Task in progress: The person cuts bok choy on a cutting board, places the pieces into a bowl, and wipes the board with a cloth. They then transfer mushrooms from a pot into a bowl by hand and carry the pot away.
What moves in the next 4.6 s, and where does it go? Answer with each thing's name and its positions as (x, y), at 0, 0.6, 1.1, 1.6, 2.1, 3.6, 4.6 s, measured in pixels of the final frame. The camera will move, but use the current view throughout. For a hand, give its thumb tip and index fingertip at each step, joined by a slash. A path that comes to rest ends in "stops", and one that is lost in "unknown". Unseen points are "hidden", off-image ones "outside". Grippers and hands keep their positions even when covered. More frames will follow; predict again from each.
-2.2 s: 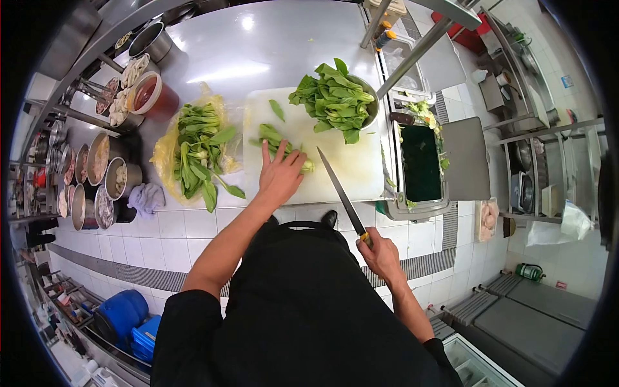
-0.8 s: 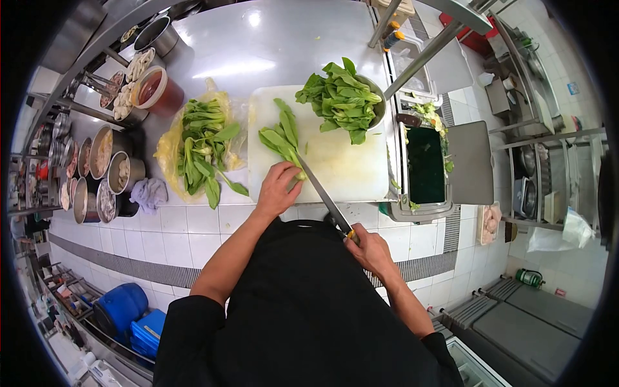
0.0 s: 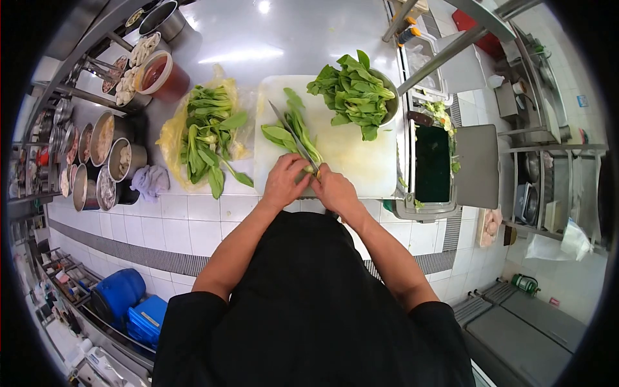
knife with yellow handle: (298, 143) (330, 196) (309, 178) (340, 177) (337, 180) (375, 203) (409, 204)
bok choy head: (295, 137) (292, 142) (291, 141) (297, 140) (289, 134) (303, 145) (377, 84)
left hand: (307, 177)/(307, 164) (298, 183)/(297, 169) (300, 181)/(299, 170) (306, 174)/(304, 162) (311, 169)/(310, 157) (305, 159)/(326, 148) (388, 85)/(390, 75)
right hand: (315, 180)/(324, 175) (352, 236)/(361, 230) (327, 210)/(336, 203) (354, 212)/(364, 207) (351, 213)/(360, 207) (377, 242)/(385, 240) (400, 242)/(405, 240)

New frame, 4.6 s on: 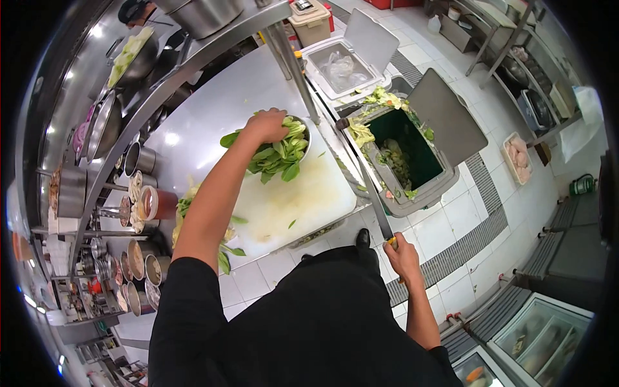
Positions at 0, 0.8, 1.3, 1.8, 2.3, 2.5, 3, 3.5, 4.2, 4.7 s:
knife with yellow handle: (376, 205) (352, 218) (328, 224) (321, 232) (309, 225) (306, 229) (360, 203) (302, 235) (283, 227) (288, 224)
small bok choy head: hidden hidden hidden hidden (183, 219) (166, 221) (255, 203) (251, 209) stops
left hand: (281, 125)/(283, 114) (193, 203)/(191, 195) (182, 231)/(183, 226) (185, 225)/(188, 219) (187, 225)/(185, 218) (157, 218)/(157, 210) (261, 224)/(252, 215) (269, 225)/(265, 216) (269, 224)/(264, 217) (266, 234)/(263, 223)
right hand: (385, 244)/(394, 239) (370, 246)/(377, 239) (348, 254)/(357, 247) (340, 262)/(351, 255) (332, 255)/(344, 248) (329, 257)/(340, 248) (373, 237)/(381, 234) (328, 262)/(335, 253) (303, 249)/(310, 242) (323, 250)/(329, 241)

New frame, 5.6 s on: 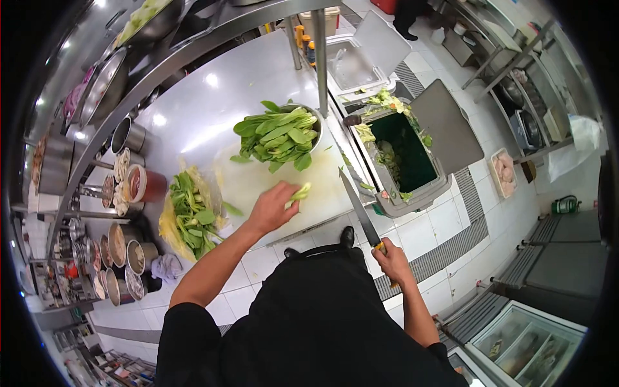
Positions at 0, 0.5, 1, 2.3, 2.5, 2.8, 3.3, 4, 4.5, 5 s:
knife with yellow handle: (364, 219) (375, 217) (321, 227) (308, 220) (306, 219) (311, 221) (308, 220) (320, 217) (307, 223) (281, 211)
small bok choy head: (292, 196) (291, 126) hidden hidden hidden hidden hidden hidden hidden hidden
leafy bok choy head: hidden hidden hidden hidden hidden (179, 223) (166, 230) (240, 203) (253, 192) (255, 189)
left hand: (297, 205)/(299, 189) (313, 136)/(315, 129) (273, 200)/(275, 193) (152, 206)/(153, 199) (186, 205)/(180, 199) (168, 223)/(169, 219) (151, 223)/(151, 219) (221, 212)/(221, 200) (266, 214)/(264, 204) (272, 214)/(268, 206)
right hand: (374, 250)/(380, 247) (381, 248)/(388, 246) (344, 252)/(351, 245) (333, 247)/(341, 240) (332, 246)/(339, 238) (335, 249)/(343, 241) (333, 247)/(342, 240) (342, 247)/(351, 240) (332, 250)/(339, 240) (301, 231)/(308, 225)

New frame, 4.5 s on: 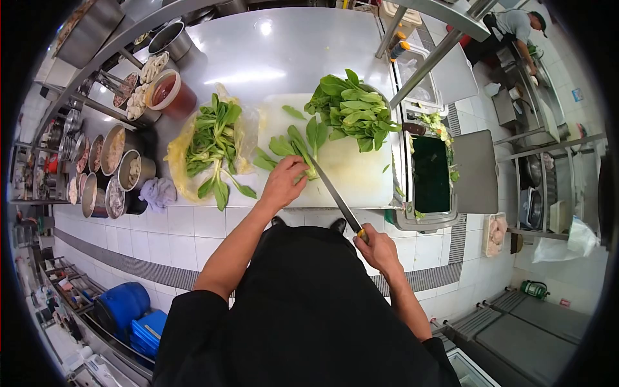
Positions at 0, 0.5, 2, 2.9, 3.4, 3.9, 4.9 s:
knife with yellow handle: (341, 203) (318, 180) (384, 211) (404, 211) (402, 209) (388, 211) (417, 172)
leafy bok choy head: (302, 150) (304, 148) (364, 98) (359, 98) (355, 104) hidden hidden
left hand: (305, 177)/(307, 167) (309, 180)/(308, 171) (383, 91)/(385, 78) (383, 103)/(374, 89) (372, 124)/(369, 95) (413, 101)/(407, 81) (217, 192)/(207, 183)
right hand: (356, 239)/(364, 231) (332, 209)/(340, 205) (384, 248)/(388, 248) (397, 247)/(400, 247) (394, 241)/(398, 239) (387, 240)/(387, 242) (396, 184)/(395, 180)

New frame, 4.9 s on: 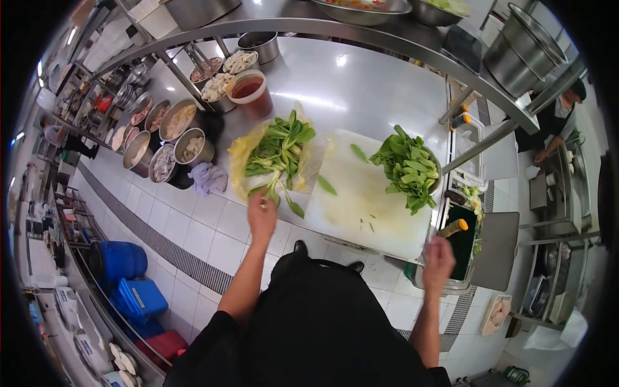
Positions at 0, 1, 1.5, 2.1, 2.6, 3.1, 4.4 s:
yellow plastic bag of greens: (274, 155) (251, 131) (299, 152) (551, 222) (467, 139) stops
steel bowl of bok choy: (408, 167) (408, 167) (408, 167) (408, 167) (408, 167) (410, 165) (301, 97)
left hand: (271, 199)/(264, 188) (246, 149)/(241, 135) (285, 149)/(287, 142) (318, 172)/(320, 167) (386, 194)/(387, 193) (386, 169)/(389, 168) (279, 111)/(283, 113)
right hand: (431, 242)/(430, 238) (254, 123)/(252, 123) (280, 170)/(290, 156) (559, 225)/(567, 227) (493, 208)/(492, 206) (435, 292)/(431, 292) (387, 304)/(385, 305)

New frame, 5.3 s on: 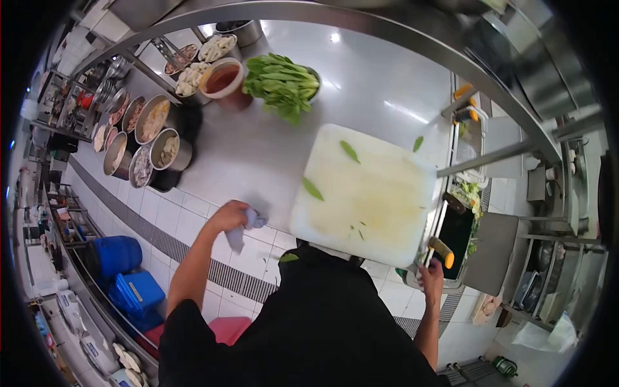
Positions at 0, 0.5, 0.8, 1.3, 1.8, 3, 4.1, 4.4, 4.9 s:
lavender cloth: (243, 224) (400, 210) (352, 124) (403, 114) (363, 148) (269, 169) (217, 157) stops
left hand: (245, 218)/(252, 208) (414, 221)/(425, 206) (351, 150)/(341, 137) (400, 124)/(396, 112) (362, 168)/(369, 150) (243, 244)/(249, 240) (89, 199)/(92, 199) (82, 161)/(86, 161) (105, 79)/(106, 78)
right hand: (421, 265)/(428, 260) (443, 239)/(442, 239) (458, 284)/(455, 284) (441, 304)/(438, 303) (442, 298)/(439, 298) (228, 208)/(252, 197) (220, 17)/(228, 15) (215, 5)/(222, 4) (277, 29)/(284, 29)

